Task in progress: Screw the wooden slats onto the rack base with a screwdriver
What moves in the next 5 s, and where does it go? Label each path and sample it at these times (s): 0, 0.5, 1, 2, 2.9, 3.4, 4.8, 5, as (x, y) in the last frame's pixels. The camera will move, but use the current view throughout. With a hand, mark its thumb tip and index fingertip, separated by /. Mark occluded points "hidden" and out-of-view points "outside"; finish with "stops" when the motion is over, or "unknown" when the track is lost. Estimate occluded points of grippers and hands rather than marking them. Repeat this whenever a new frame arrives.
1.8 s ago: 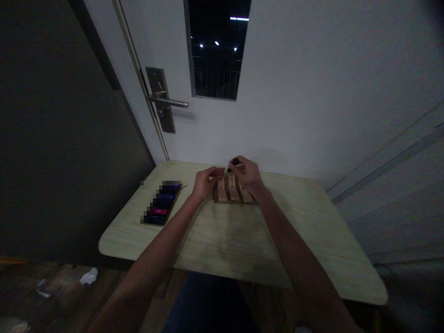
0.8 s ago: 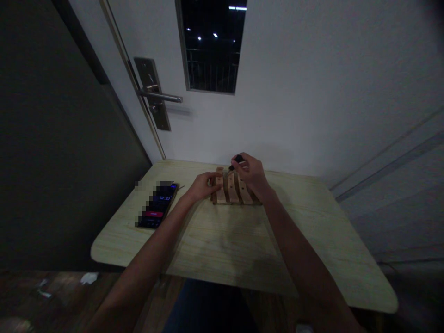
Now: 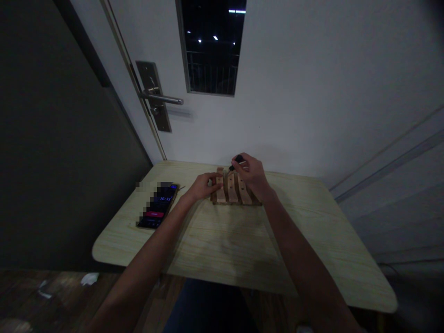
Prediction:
small black-handled screwdriver: (235, 163) (236, 162) (236, 163) (235, 162) (230, 163) (228, 162) (223, 161) (223, 160)
left hand: (221, 185)/(222, 177) (221, 184)/(222, 177) (215, 177)/(220, 174) (215, 173)/(216, 172) (220, 177)/(221, 175) stops
right hand: (231, 161)/(233, 164) (232, 162)/(233, 164) (232, 162)/(233, 164) (229, 161)/(231, 163) (226, 163)/(227, 162) (225, 162)/(225, 160) (222, 157)/(218, 152) (220, 158)/(218, 153)

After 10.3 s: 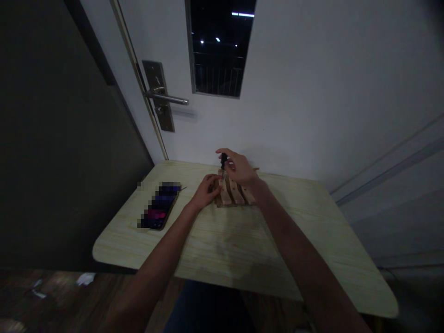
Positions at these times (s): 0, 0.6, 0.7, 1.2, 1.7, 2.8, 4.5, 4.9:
right hand: (226, 164)/(216, 154) (224, 164)/(216, 151) (223, 164)/(215, 152) (225, 167)/(216, 154) (223, 166)/(221, 159) (224, 168)/(220, 158) (222, 169)/(219, 162) (222, 169)/(222, 162)

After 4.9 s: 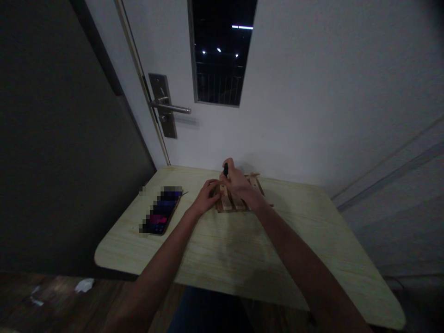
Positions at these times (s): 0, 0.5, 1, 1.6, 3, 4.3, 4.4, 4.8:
right hand: (223, 174)/(223, 167) (224, 175)/(224, 168) (226, 171)/(225, 168) (224, 172)/(223, 169) (226, 166)/(224, 164) stops

